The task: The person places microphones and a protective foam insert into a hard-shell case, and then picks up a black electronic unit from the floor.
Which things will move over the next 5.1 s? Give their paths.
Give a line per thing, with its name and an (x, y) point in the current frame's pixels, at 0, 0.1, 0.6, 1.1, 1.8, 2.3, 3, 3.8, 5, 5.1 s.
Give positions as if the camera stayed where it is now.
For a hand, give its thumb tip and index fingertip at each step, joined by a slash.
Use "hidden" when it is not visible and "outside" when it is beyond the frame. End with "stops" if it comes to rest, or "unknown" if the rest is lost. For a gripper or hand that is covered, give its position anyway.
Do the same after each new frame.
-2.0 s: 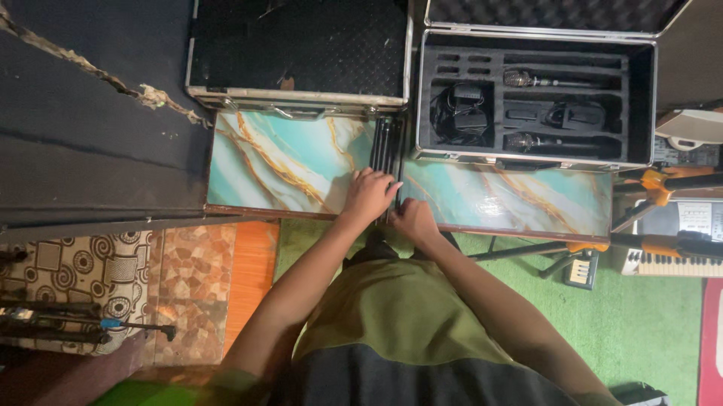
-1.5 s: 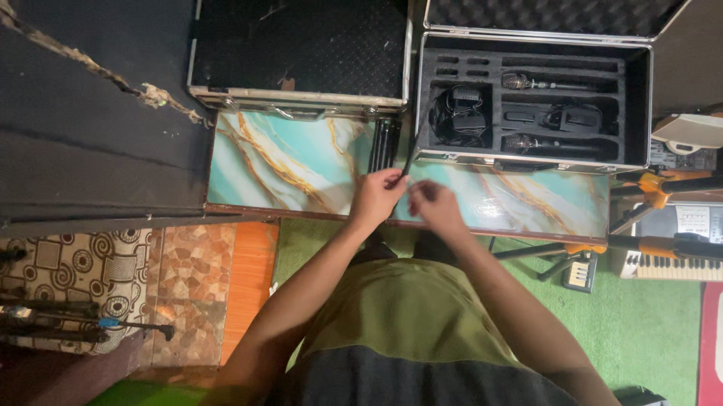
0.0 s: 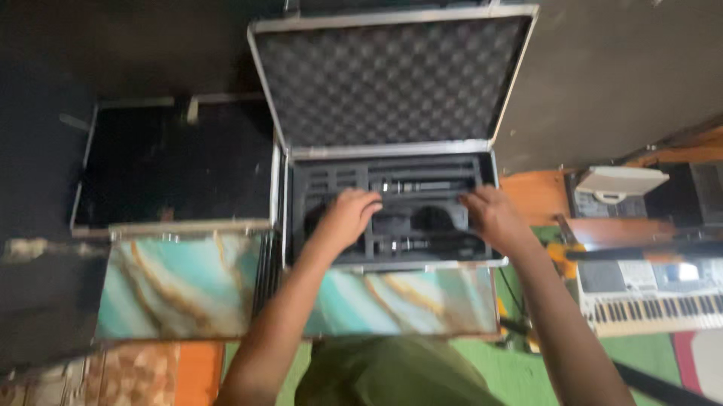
thin black antenna rod: (420, 200) (425, 185) (422, 169) (416, 172) (439, 173) stops
thin black antenna rod: hidden hidden hidden hidden hidden hidden (322, 266) (309, 280) (376, 267) (388, 255)
left hand: (378, 204)/(377, 196) (382, 191)/(382, 182) (382, 178)/(381, 169) (377, 179)/(375, 176) (331, 214)/(327, 195) (232, 338)/(224, 320) (322, 304)/(314, 304) (303, 316)/(298, 320) (319, 266)/(323, 257) (335, 254)/(339, 246)
right hand: (471, 216)/(460, 198) (476, 200)/(467, 187) (464, 177)/(459, 172) (463, 178)/(459, 170) (425, 221)/(425, 202) (335, 320)/(332, 298) (322, 278)/(336, 282) (305, 293)/(316, 292) (428, 282)/(425, 265) (442, 270)/(439, 254)

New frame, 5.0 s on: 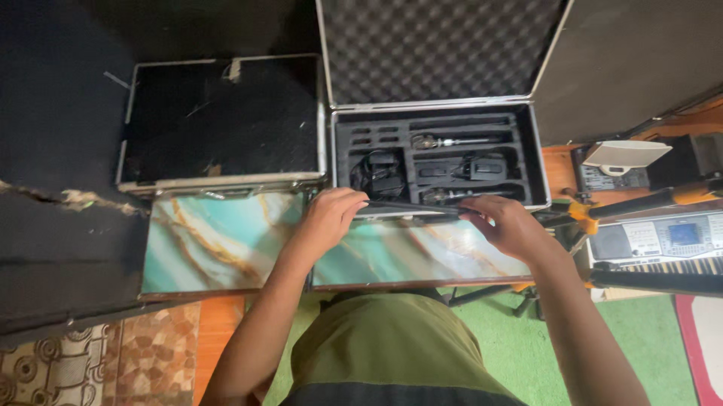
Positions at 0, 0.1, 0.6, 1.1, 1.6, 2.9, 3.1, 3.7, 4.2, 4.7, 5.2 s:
thin black antenna rod: (415, 206) (426, 195) (471, 141) (462, 122) (462, 118) hidden hidden hidden hidden hidden hidden
thin black antenna rod: hidden hidden hidden hidden hidden (306, 267) (306, 267) (306, 267) (318, 259) (321, 274) (330, 285)
left hand: (361, 206)/(363, 198) (375, 195)/(378, 188) (423, 139)/(422, 133) (422, 123)/(420, 119) (422, 124)/(419, 118) (297, 259)/(290, 258) (303, 267)/(299, 260) (349, 294)/(320, 260) (351, 284)/(321, 260) (327, 253)/(332, 226) (346, 259)/(343, 247)
right hand: (465, 219)/(461, 204) (478, 208)/(474, 194) (517, 149)/(516, 140) (505, 121)/(502, 114) (506, 125)/(506, 114) (362, 243)/(367, 242) (352, 257)/(354, 242) (342, 254)/(352, 255) (337, 253)/(351, 248) (344, 257)/(353, 253) (378, 258)/(379, 251)

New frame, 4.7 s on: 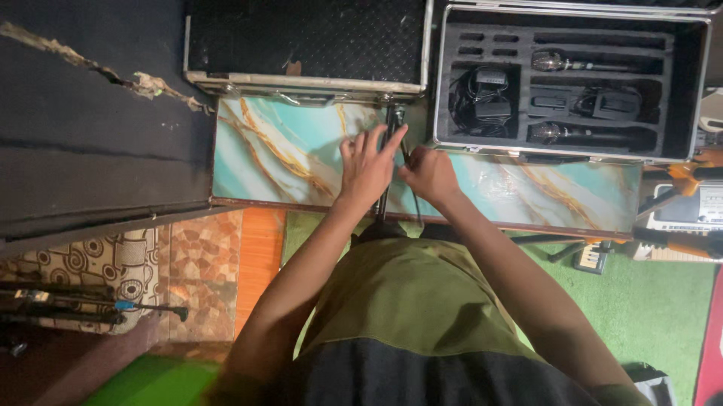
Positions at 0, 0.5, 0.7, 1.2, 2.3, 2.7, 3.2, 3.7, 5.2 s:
thin black antenna rod: (409, 169) (467, 168) (511, 175) (609, 188) outside outside outside (704, 31) hidden
left hand: (389, 158)/(403, 128) (416, 167)/(415, 152) (440, 197)/(420, 164) (475, 178)/(448, 168) (547, 174)/(555, 158) (546, 114)/(550, 102) (530, 86)/(529, 74) (523, 95)/(520, 89) (596, 98)/(597, 65)
right hand: (403, 167)/(413, 165) (452, 173)/(453, 166) (475, 179)/(476, 174) (538, 190)/(533, 178) (696, 205)/(696, 187) (677, 141)/(679, 132) (646, 104)/(641, 99) (642, 107)/(634, 100) (681, 123)/(695, 101)

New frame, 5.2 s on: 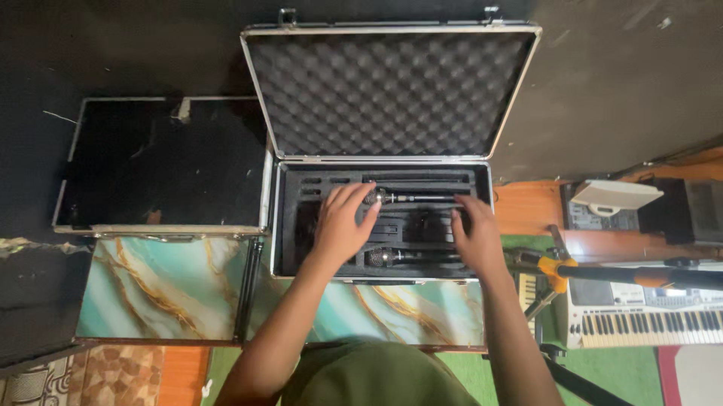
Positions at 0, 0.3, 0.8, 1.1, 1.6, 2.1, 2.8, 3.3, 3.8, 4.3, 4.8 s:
thin black antenna rod: hidden hidden hidden (251, 333) (251, 333) (284, 292) (291, 289) (266, 308) (238, 342) (262, 369) (351, 376)
left hand: (376, 208)/(370, 186) (368, 288)/(358, 253) (281, 389)/(263, 358) outside outside (268, 328)/(258, 327) (277, 328)/(270, 328) (258, 348)/(250, 343) (186, 395)/(188, 381) outside outside/(259, 391)
right hand: (455, 213)/(458, 197) (474, 277)/(477, 251) (412, 354)/(410, 321) (320, 388)/(315, 355) (249, 366)/(246, 343) (281, 294)/(291, 294) (284, 292)/(295, 291) (260, 311)/(276, 314) (252, 325)/(262, 302) (317, 340)/(320, 329) (441, 373)/(430, 352)

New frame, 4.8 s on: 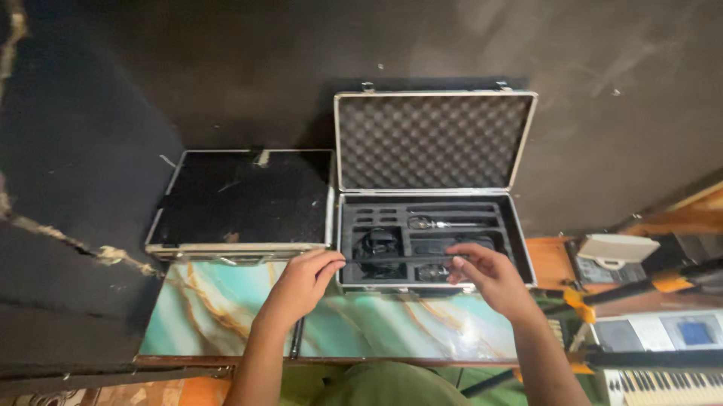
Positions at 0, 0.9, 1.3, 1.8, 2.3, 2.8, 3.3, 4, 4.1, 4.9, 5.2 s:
thin black antenna rod: (398, 259) (453, 226) (442, 204) (436, 205) (437, 204) (448, 205) stops
left hand: (339, 266)/(341, 258) (403, 225)/(402, 222) (406, 203)/(404, 202) (398, 206)/(398, 208) (406, 208)/(400, 206) (408, 209)/(406, 193) (388, 262)/(381, 240) (295, 317)/(289, 317) (296, 316)/(291, 321) (314, 318)/(308, 319) (321, 313)/(310, 312)
right hand: (457, 263)/(448, 254) (501, 233)/(502, 224) (483, 211)/(482, 206) (478, 210)/(475, 212) (473, 210)/(470, 208) (484, 214)/(484, 207) (490, 255)/(489, 243) (369, 287)/(367, 276) (347, 293)/(343, 283) (325, 299)/(320, 283) (312, 297)/(313, 282)

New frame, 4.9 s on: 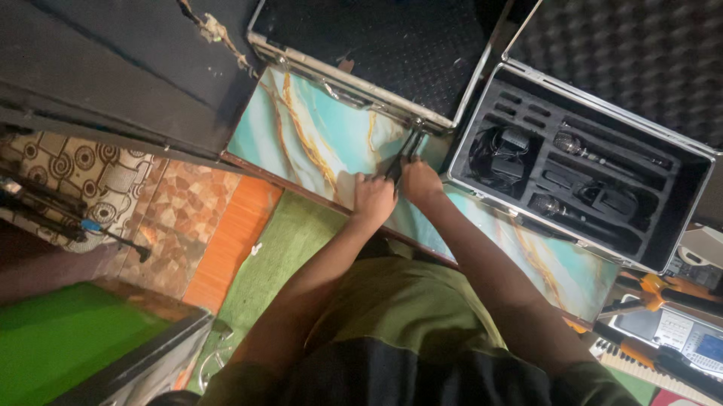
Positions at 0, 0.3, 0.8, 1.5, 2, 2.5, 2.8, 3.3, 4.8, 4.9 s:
thin black antenna rod: (410, 164) (410, 159) (468, 142) (477, 129) (564, 145) (619, 120) (595, 114) (593, 108) (669, 135) (669, 135)
left hand: (395, 192)/(389, 190) (410, 191)/(398, 185) (448, 158)/(444, 145) (435, 94)/(432, 77) (494, 120)/(497, 115) (557, 107)/(556, 100) (536, 105)/(536, 99) (530, 96)/(525, 97) (474, 173)/(480, 154) (448, 173)/(451, 156)
right hand: (409, 178)/(408, 160) (401, 170)/(406, 156) (462, 137)/(473, 127) (526, 177)/(526, 170) (621, 187)/(617, 173) (666, 146)/(661, 142) (639, 133)/(637, 133) (650, 120)/(647, 116) (598, 204)/(594, 192) (572, 196)/(567, 182)

